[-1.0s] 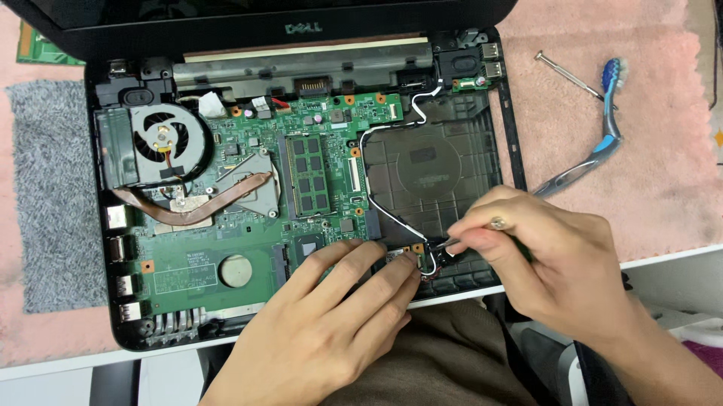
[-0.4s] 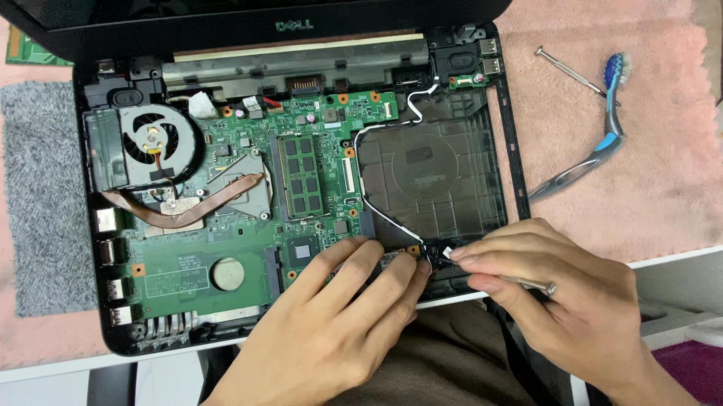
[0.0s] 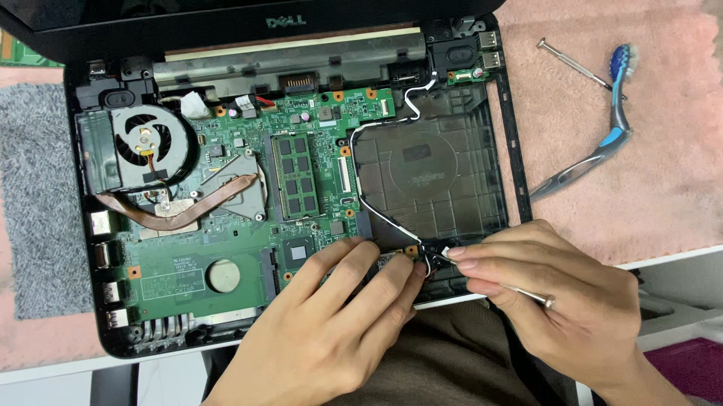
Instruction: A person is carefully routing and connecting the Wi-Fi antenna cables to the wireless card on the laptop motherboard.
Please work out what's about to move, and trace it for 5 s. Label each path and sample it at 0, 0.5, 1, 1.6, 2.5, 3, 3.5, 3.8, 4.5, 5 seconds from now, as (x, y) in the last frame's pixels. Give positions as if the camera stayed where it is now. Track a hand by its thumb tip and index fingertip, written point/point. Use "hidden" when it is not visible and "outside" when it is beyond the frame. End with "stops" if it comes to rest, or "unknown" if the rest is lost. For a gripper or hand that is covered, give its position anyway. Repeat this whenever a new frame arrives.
small silver precision screwdriver: (500, 284) (494, 288) (504, 276) (522, 267) (513, 269) (507, 275) (502, 275) (501, 275) (502, 288) (505, 288)
left hand: (399, 306)/(421, 269) (396, 302)/(423, 261) (430, 291)/(410, 288) (444, 306)/(417, 280) (429, 292)/(423, 254) (415, 282)/(431, 261) (413, 272)/(423, 251) (414, 273)/(423, 249) (439, 291)/(432, 245) (433, 294)/(434, 247)
right hand: (472, 277)/(465, 268) (460, 279)/(458, 269) (481, 271)/(471, 264) (496, 268)/(479, 260) (484, 266)/(477, 257) (482, 268)/(471, 263) (474, 262)/(471, 259) (471, 264)/(467, 259) (463, 270)/(461, 258) (471, 279)/(471, 265)

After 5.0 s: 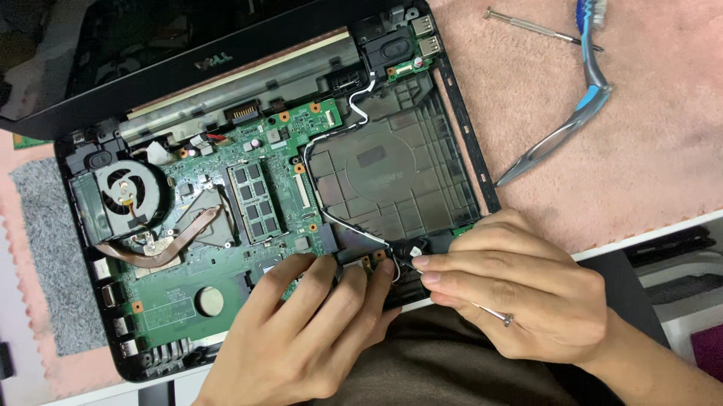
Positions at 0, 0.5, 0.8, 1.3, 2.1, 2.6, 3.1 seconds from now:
small silver precision screwdriver: (467, 299) (459, 298) (467, 290) (459, 298) (449, 297) (445, 298) (462, 295)
left hand: (396, 311)/(389, 262) (399, 311)/(387, 261) (397, 310)/(383, 260) (377, 305)/(362, 288) (359, 322)/(353, 299) (366, 313)/(352, 299) (357, 336)/(351, 304)
right hand: (432, 291)/(425, 279) (423, 287)/(420, 276) (429, 275)/(424, 267) (432, 286)/(427, 279) (421, 286)/(417, 280) (419, 286)/(413, 283) (453, 298)/(440, 281)

